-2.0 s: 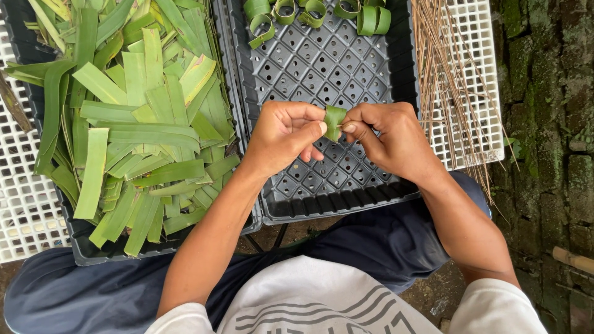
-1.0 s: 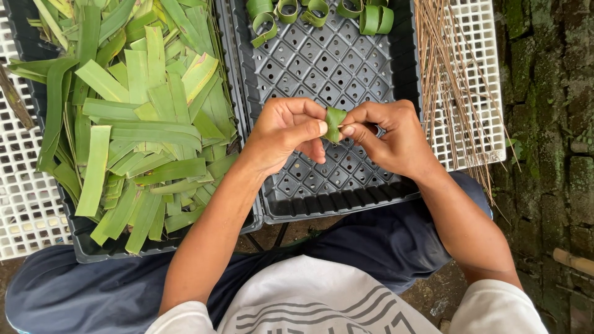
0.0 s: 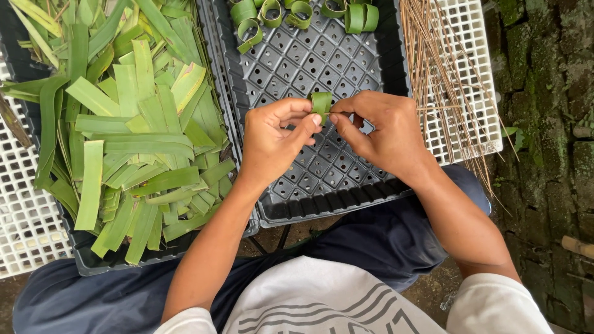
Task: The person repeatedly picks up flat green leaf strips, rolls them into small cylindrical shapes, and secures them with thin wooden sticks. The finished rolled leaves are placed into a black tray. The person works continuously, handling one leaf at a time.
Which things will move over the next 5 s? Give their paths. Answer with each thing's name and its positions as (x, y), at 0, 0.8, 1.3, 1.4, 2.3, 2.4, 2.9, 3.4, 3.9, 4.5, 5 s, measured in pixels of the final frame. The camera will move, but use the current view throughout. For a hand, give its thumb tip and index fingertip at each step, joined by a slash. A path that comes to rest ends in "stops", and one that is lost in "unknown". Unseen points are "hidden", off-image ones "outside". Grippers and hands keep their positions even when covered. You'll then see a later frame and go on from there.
thin wooden stick: (331, 114) (332, 113) (332, 113) (332, 113) (332, 113) (331, 107) (326, 105) (327, 108) (358, 105) (364, 106) (365, 105)
left hand: (317, 118)/(318, 112) (316, 115)/(318, 109) (317, 113)/(322, 114) (318, 116)/(323, 118) (321, 113)/(325, 109) (317, 109)/(322, 105) (313, 106)/(317, 100) (309, 107)/(314, 104) (312, 110)/(315, 101) (323, 116)/(318, 102) (327, 119)/(322, 107)
right hand: (333, 113)/(332, 114) (332, 109)/(334, 114) (336, 100)/(329, 108) (334, 105)/(334, 112) (335, 110)/(336, 117) (335, 101)/(338, 111) (331, 101)/(333, 107) (335, 103)/(333, 114) (327, 119)/(331, 98) (336, 105)/(329, 106) (333, 108)/(328, 108)

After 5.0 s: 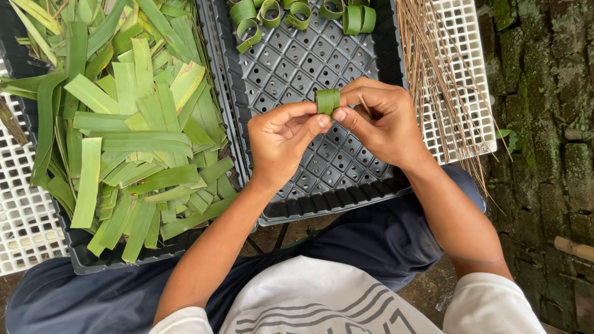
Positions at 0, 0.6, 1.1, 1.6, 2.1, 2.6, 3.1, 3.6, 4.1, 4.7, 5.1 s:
rolled green leaf ring: (328, 101) (326, 101) (334, 114) (334, 123) (338, 120) (312, 93) (330, 17) stops
thin wooden stick: (365, 105) (365, 104) hidden hidden hidden hidden hidden hidden (427, 54) (408, 60) (405, 61)
green leaf strip: (139, 229) (139, 229) (139, 229) (139, 229) (139, 229) (139, 229) (139, 229) (139, 229) (139, 229) (117, 220) (109, 222)
pale green leaf strip: hidden hidden hidden hidden hidden hidden hidden hidden hidden (109, 211) (74, 201)
left hand: (327, 118)/(322, 107) (331, 117)/(327, 102) (324, 119)/(331, 101) (331, 121)/(330, 106) (327, 118)/(326, 108) (314, 93)/(309, 91) (326, 11)/(324, 27) outside (135, 230)/(145, 221) (83, 216)/(94, 215) (30, 204)/(18, 187)
right hand: (333, 107)/(328, 107) (333, 108)/(328, 108) (322, 134)/(325, 93) (323, 117)/(323, 106) (328, 120)/(330, 112) (462, 33)/(449, 39) (438, 27)/(423, 27) (462, 27)/(448, 23) (416, 51)/(420, 65) (391, 69)/(398, 79) (389, 71)/(397, 82)

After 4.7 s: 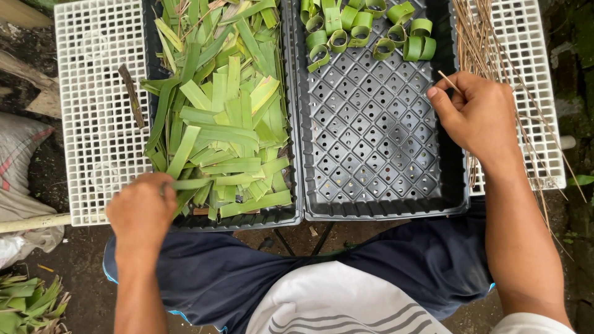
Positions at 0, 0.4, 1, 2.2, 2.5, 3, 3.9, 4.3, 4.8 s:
thin wooden stick: (451, 83) (448, 84) (444, 88) (423, 126) (418, 120) (421, 93) (421, 99) (422, 91) (424, 90)
green leaf strip: (186, 193) (180, 193) (192, 194) (371, 91) (373, 95) (376, 99) (377, 102) (380, 104) (381, 104)
pale green leaf strip: (181, 185) (162, 170) (202, 135) stops
left hand: (162, 186)/(169, 187) (134, 168)/(130, 154) (190, 199)/(193, 180) (368, 71)/(372, 71) (365, 79)/(371, 66) (359, 82)/(382, 79) (369, 89)/(378, 79) (367, 87)/(377, 82) (364, 92)/(381, 101)
right hand: (433, 91)/(441, 101) (431, 92)/(439, 103) (429, 99)/(435, 106) (389, 112)/(375, 115) (380, 114)/(376, 112) (378, 110)/(380, 111) (380, 110)/(374, 119) (386, 109)/(387, 123) (388, 107)/(389, 119)

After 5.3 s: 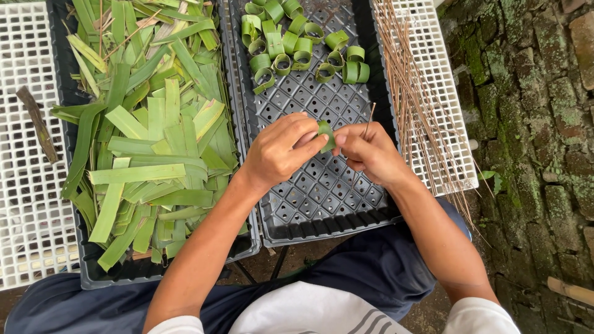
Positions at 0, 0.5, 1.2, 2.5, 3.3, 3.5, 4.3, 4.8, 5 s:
thin wooden stick: (369, 122) (382, 124) (381, 128) hidden (338, 140) (338, 141) (339, 143) (341, 150) (354, 177)
green leaf strip: (325, 136) (334, 119) (332, 118) (332, 130) (318, 121) (318, 122) (322, 125) stops
left hand: (315, 132)/(324, 140) (332, 138)/(328, 132) (330, 135)/(331, 125) (327, 141)/(334, 132) (318, 132)/(324, 121) (317, 133)/(322, 122) (314, 135)/(320, 125) (311, 131)/(322, 127) (315, 132)/(326, 129)
right hand: (338, 139)/(331, 149) (339, 129)/(335, 128) (336, 129)/(335, 128) (339, 138)/(341, 143) (343, 142)/(335, 139) (339, 139)/(333, 138) (340, 142)/(333, 142) (335, 141)/(328, 141) (330, 142)/(323, 145)

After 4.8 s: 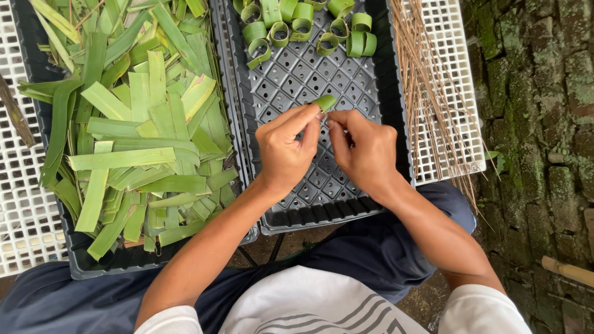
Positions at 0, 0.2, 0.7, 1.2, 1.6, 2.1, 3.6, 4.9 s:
thin wooden stick: (345, 131) (359, 160) (361, 162) (357, 158) (347, 142) (342, 137) (363, 109) (357, 120)
green leaf strip: (324, 103) (326, 106) (328, 105) (326, 102) (324, 100) (323, 102) (309, 95) (309, 105)
left hand: (314, 110)/(326, 106) (319, 111)/(331, 107) (319, 112)/(328, 106) (317, 110)/(325, 102) (313, 110)/(322, 100) (311, 108)/(322, 101) (302, 102)/(311, 94) (302, 108)/(308, 107)
right hand: (339, 121)/(332, 120) (333, 122)/(326, 125) (334, 119)/(327, 123) (332, 118)/(325, 120) (329, 116)/(323, 119) (327, 115)/(322, 118) (324, 98)/(318, 104) (317, 106)/(314, 111)

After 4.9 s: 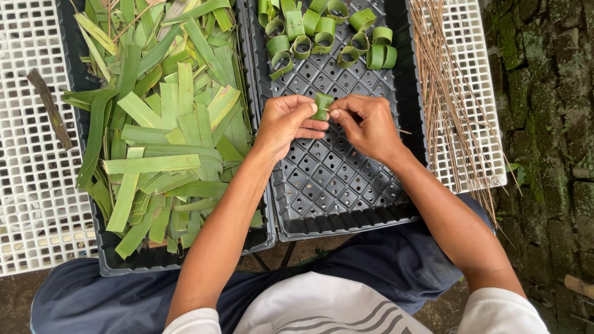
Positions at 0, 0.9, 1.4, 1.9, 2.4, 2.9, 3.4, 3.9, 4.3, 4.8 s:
green leaf strip: (322, 106) (324, 112) (323, 102) (326, 107) (329, 107) (330, 103) (336, 115) (332, 89) (345, 82) (359, 72)
left hand: (315, 108)/(321, 109) (319, 114)/(324, 114) (321, 114)/(323, 104) (324, 118)/(327, 110) (327, 115)/(329, 110) (326, 114)/(330, 114) (332, 121)/(336, 122) (326, 105)/(330, 98) (323, 86)/(333, 82) (337, 106)/(342, 90)
right hand: (330, 107)/(327, 112) (330, 115)/(334, 129) (337, 109)/(331, 108) (338, 111)/(337, 113) (336, 112)/(335, 115) (340, 112)/(342, 113) (340, 118)/(341, 125) (377, 97)/(374, 92) (462, 74)/(454, 66) (478, 76)/(479, 54)

